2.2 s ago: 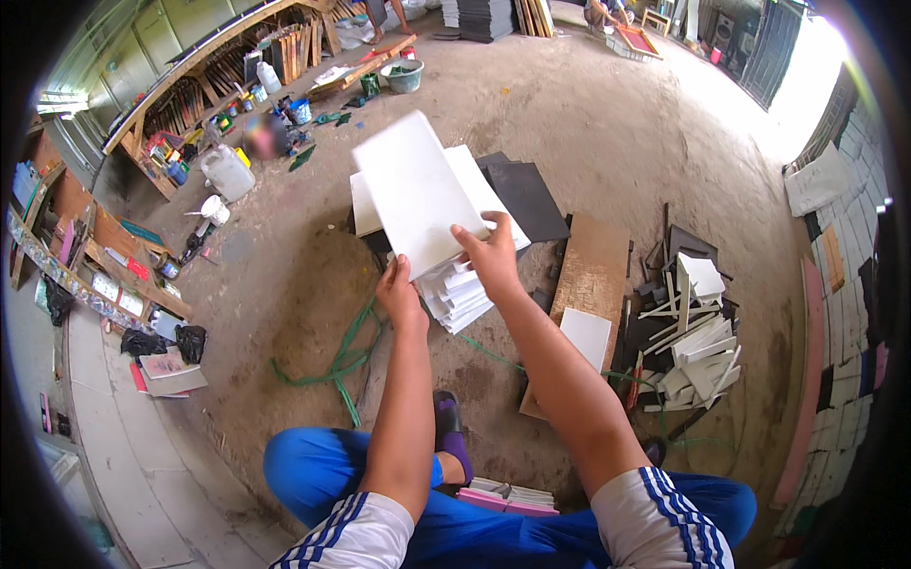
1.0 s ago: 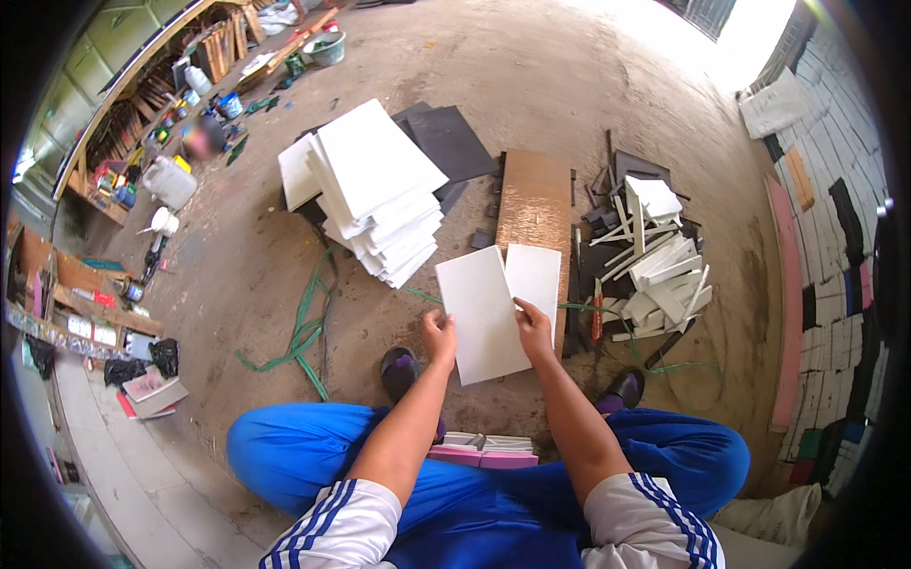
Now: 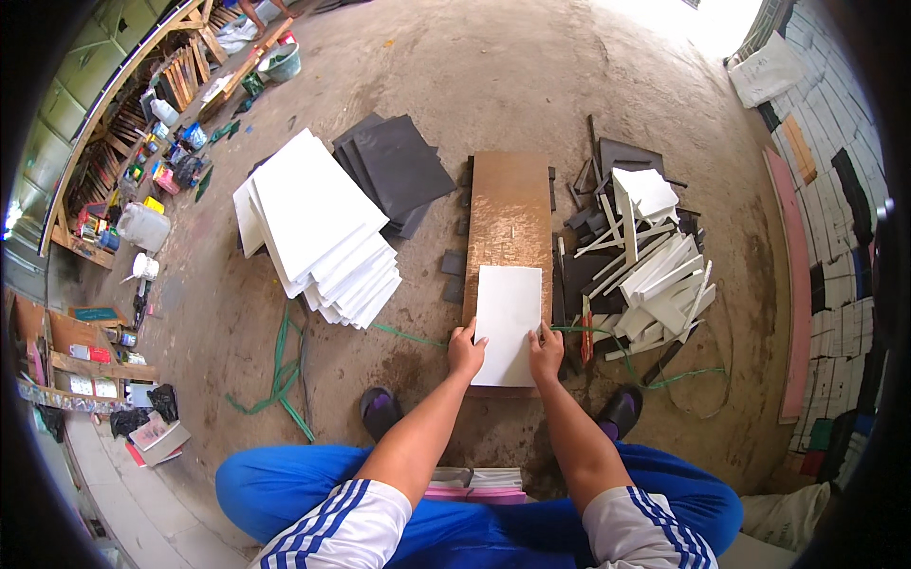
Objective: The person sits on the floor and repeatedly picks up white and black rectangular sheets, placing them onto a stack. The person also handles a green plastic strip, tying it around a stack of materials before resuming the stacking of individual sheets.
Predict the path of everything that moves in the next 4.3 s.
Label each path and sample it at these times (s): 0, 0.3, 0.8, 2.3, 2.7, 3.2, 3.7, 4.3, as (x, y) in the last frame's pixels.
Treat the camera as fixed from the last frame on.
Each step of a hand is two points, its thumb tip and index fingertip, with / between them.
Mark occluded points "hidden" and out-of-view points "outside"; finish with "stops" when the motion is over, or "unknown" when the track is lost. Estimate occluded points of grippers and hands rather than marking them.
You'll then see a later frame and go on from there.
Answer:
white rectangular sheet: (508, 324) (506, 324) (508, 324) (486, 367) hidden hidden hidden hidden
white rectangular sheet: (313, 199) (313, 199) (313, 199) (355, 260) (509, 306) (512, 326) stops
left hand: (486, 339)/(474, 317) (486, 339)/(474, 318) (488, 339)/(474, 318) (336, 284)/(318, 258) (483, 314)/(465, 299) (492, 340)/(475, 322) (490, 337)/(474, 320) (435, 333)/(429, 330)
right hand: (531, 332)/(544, 320) (530, 331)/(543, 320) (531, 332)/(545, 321) (438, 287)/(451, 250) (536, 313)/(552, 293) (531, 338)/(546, 320) (529, 336)/(545, 320) (426, 290)/(438, 274)

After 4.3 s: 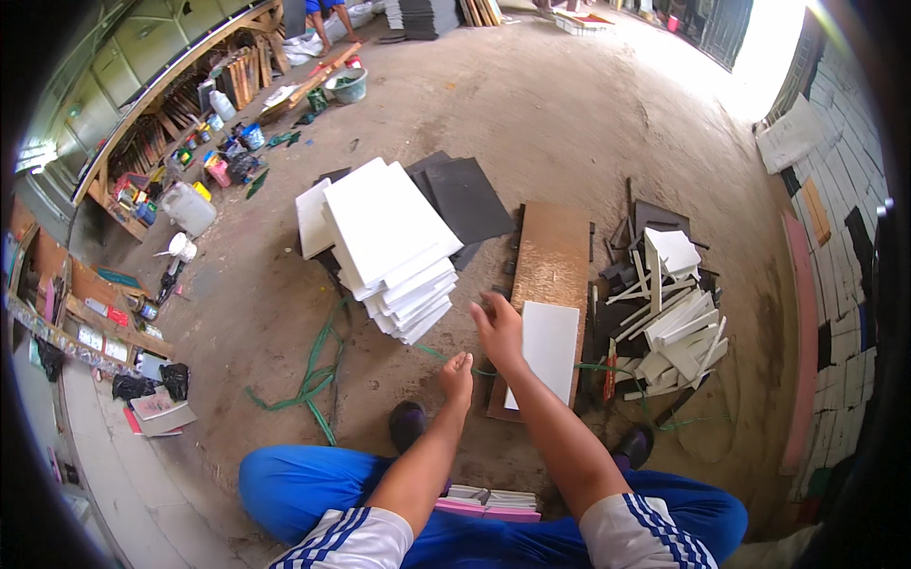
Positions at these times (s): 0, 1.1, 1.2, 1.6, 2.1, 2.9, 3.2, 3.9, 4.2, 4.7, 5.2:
white rectangular sheet: (384, 219) (448, 281) (445, 308) (469, 334) (548, 342) (544, 353) (543, 353) (551, 339) (551, 339) (551, 339) hidden
white rectangular sheet: hidden (384, 214) (384, 214) (384, 214) (384, 214) (384, 214) (384, 214) (379, 217) (399, 227) (441, 277) (556, 345)
left hand: (471, 355)/(464, 353) (441, 344)/(438, 328) (444, 364)/(438, 347) (450, 386)/(447, 377) (518, 374)/(506, 348) (521, 383)/(507, 364) (519, 382)/(505, 364) (388, 279)/(357, 270) (364, 293)/(354, 283) (414, 296)/(400, 277) (530, 358)/(517, 338)
right hand: (478, 309)/(490, 297) (485, 323)/(496, 308) (485, 329)/(503, 308) (462, 366)/(477, 349) (558, 361)/(580, 351) (554, 371)/(576, 360) (554, 372)/(576, 361) (415, 243)/(443, 234) (445, 245)/(461, 227) (501, 327)/(510, 299) (575, 360)/(591, 343)

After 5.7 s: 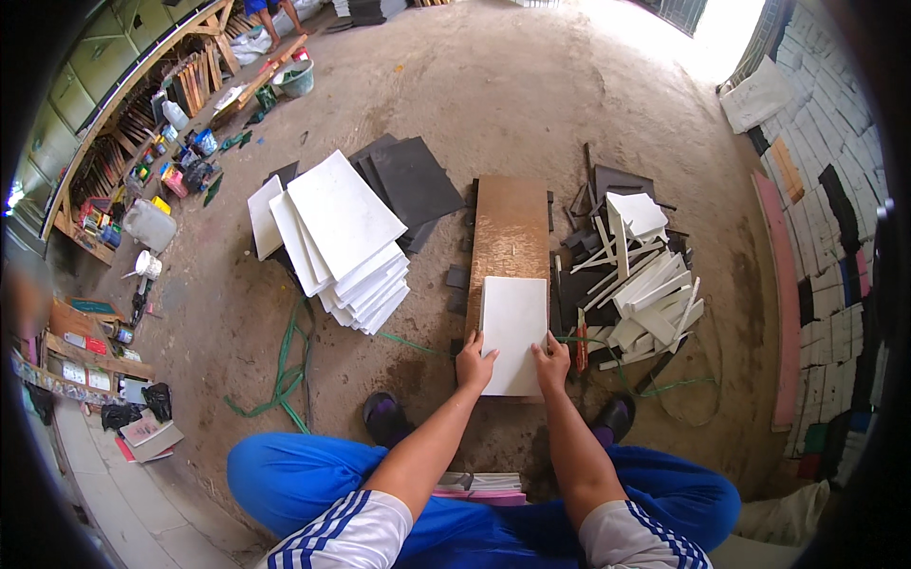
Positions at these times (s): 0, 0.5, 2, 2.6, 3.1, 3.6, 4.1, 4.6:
white rectangular sheet: (514, 336) (512, 336) (485, 336) (485, 336) (485, 336) (485, 336) hidden hidden
white rectangular sheet: (342, 212) (342, 212) (326, 222) (287, 323) (375, 297) (522, 330) (512, 331) (513, 325)
left hand: (498, 351)/(480, 331) (498, 352)/(479, 335) (322, 295)/(316, 291) (271, 334)/(300, 318) (348, 312)/(345, 300) (499, 351)/(488, 335) (492, 357)/(480, 339) (403, 312)/(391, 306)
right hand: (533, 346)/(549, 330) (531, 347)/(546, 331) (355, 248)/(374, 245) (333, 343)/(333, 324) (428, 317)/(441, 277) (543, 346)/(559, 332) (530, 348)/(548, 333) (409, 267)/(426, 263)

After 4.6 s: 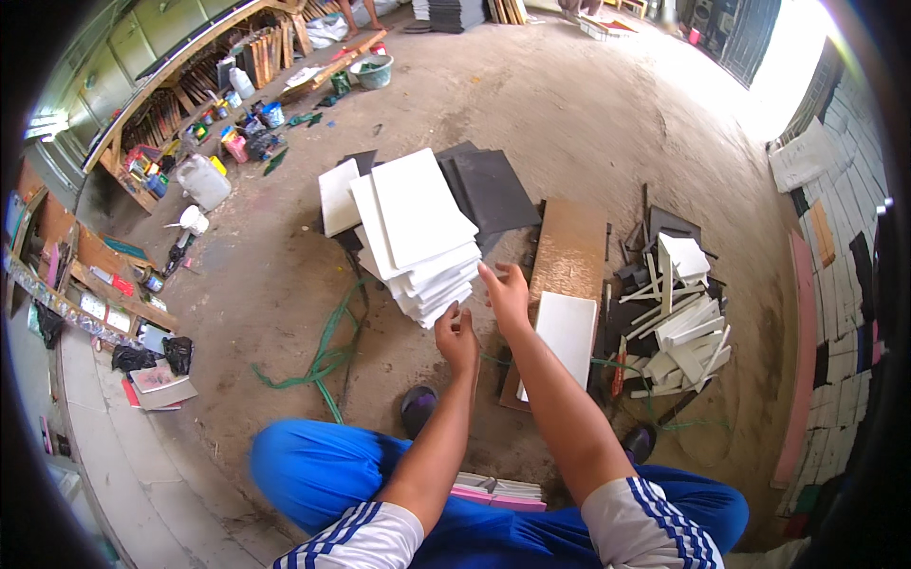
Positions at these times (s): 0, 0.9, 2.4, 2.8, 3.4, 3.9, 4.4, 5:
white rectangular sheet: (421, 206) (376, 275) (562, 349) (563, 350) (569, 342) (569, 342) (569, 342) hidden
white rectangular sheet: hidden (414, 216) (414, 216) (414, 216) (411, 213) (332, 308) (490, 281) (567, 348)
left hand: (466, 311)/(455, 303) (335, 322)/(365, 309) (536, 364)/(526, 350) (532, 358)/(518, 346) (391, 268)/(384, 268) (330, 326)/(347, 310) (449, 295)/(438, 277) (544, 358)/(532, 340)
right hand: (482, 269)/(496, 269) (435, 313)/(432, 279) (574, 370)/(593, 355) (575, 367)/(595, 354) (446, 254)/(462, 243) (409, 325)/(394, 295) (516, 302)/(541, 265) (581, 360)/(602, 347)

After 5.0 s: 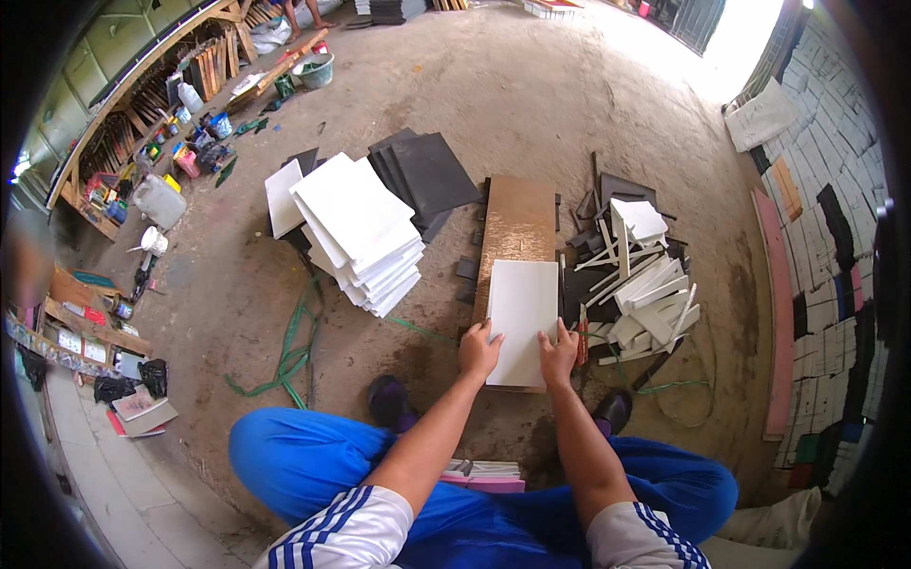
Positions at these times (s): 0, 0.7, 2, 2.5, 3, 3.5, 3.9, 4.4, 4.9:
white rectangular sheet: (354, 205) (354, 205) (326, 277) (448, 268) (526, 324) (519, 324) (518, 324) (518, 306) (518, 306)
left hand: (502, 334)/(488, 318) (498, 337)/(485, 323) (308, 298)/(330, 283) (414, 286)/(401, 270) (504, 335)/(491, 314) (499, 337)/(486, 315) (487, 326)/(472, 311) (346, 264)/(330, 267) (358, 286)/(348, 274)
right hand: (541, 333)/(561, 317) (534, 339)/(554, 326) (389, 290)/(382, 257) (480, 289)/(499, 258) (543, 338)/(563, 325) (536, 338)/(556, 325) (531, 333)/(553, 318) (392, 252)/(410, 221) (388, 238)/(413, 219)

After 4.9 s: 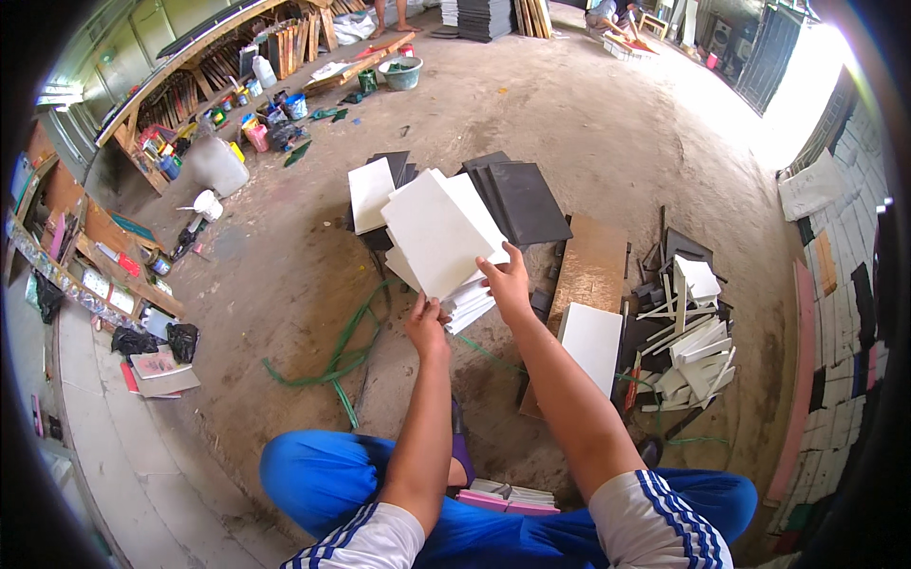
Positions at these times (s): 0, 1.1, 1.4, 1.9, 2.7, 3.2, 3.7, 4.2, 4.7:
white rectangular sheet: (436, 235) (582, 336) (587, 366) (582, 363) (592, 350) (592, 350) (592, 350) hidden hidden
white rectangular sheet: (477, 211) (477, 211) (477, 211) (477, 211) (477, 211) (492, 229) (522, 303) (591, 352) (591, 361)
left hand: (438, 299)/(428, 286) (546, 336)/(538, 321) (565, 372)/(553, 354) (563, 369)/(548, 353) (469, 303)/(448, 295) (438, 301)/(438, 300) (492, 305)/(477, 284) (560, 359)/(549, 342) (562, 371)/(553, 351)
right hand: (483, 260)/(507, 245) (597, 346)/(616, 327) (601, 374)/(619, 363) (596, 371)/(612, 362) (513, 294)/(531, 279) (519, 270)/(534, 251) (550, 339)/(566, 310) (598, 368)/(617, 356) (597, 377)/(614, 369)

